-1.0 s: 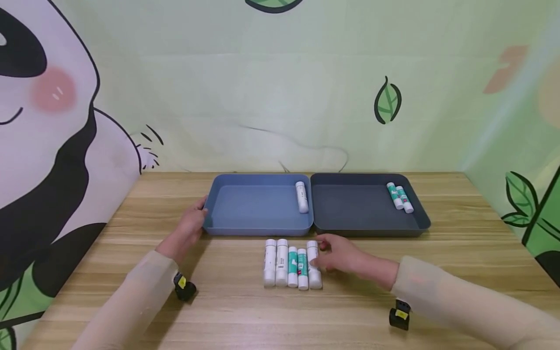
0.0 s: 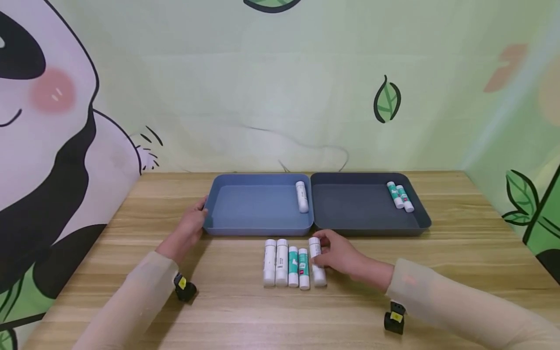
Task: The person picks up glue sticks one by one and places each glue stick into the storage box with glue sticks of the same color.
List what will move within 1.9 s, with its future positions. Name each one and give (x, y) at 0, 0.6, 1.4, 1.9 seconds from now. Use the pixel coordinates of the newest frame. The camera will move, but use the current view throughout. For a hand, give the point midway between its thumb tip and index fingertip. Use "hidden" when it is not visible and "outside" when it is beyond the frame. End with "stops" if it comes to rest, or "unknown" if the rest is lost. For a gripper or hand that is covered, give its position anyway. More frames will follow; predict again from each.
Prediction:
white glue stick: (318, 262) (322, 242) (327, 173) (321, 143)
right hand: (307, 244) (312, 224) (315, 160) (312, 135)

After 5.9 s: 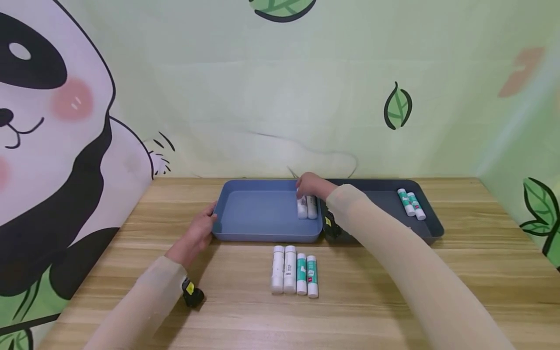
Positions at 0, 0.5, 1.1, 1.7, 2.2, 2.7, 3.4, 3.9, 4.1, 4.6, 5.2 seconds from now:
green and white glue stick: (312, 276) (312, 276) (312, 276) (312, 276) (312, 276) (312, 276) (312, 276) (312, 275) (317, 277) (319, 271) (316, 225)
right hand: (292, 191) (291, 187) (295, 152) (321, 185) (318, 231) (312, 252) (307, 258) (305, 259) (306, 260) (309, 254) (309, 210)

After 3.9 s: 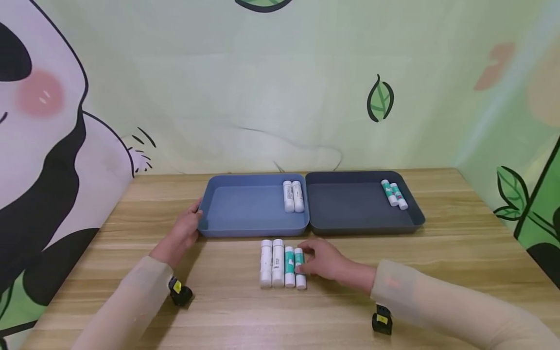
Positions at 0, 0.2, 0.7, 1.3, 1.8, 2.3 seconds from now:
green and white glue stick: (300, 268) (305, 269) (306, 264) (302, 218) (310, 168) (333, 141)
right hand: (293, 252) (294, 254) (296, 247) (295, 204) (302, 156) (321, 134)

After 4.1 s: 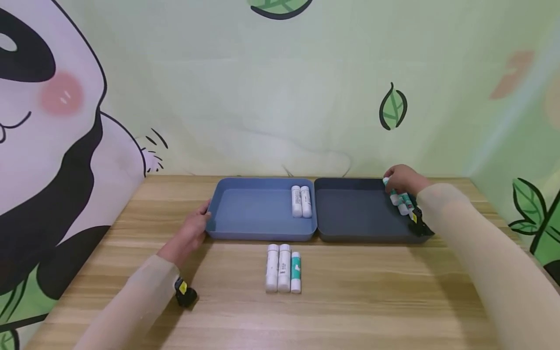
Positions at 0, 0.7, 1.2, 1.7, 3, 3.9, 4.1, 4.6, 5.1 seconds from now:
green and white glue stick: (392, 192) (394, 202) stops

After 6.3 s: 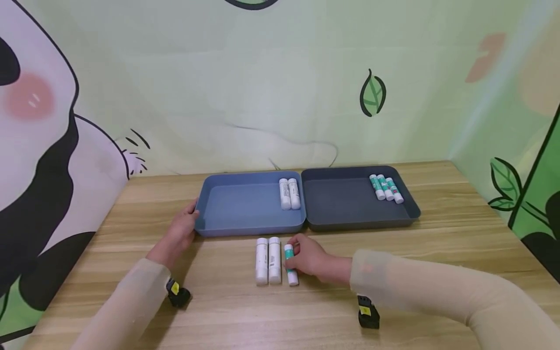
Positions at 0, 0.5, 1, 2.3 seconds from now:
green and white glue stick: (291, 264) (296, 253) (313, 207) (360, 130)
right hand: (283, 250) (287, 238) (304, 195) (347, 123)

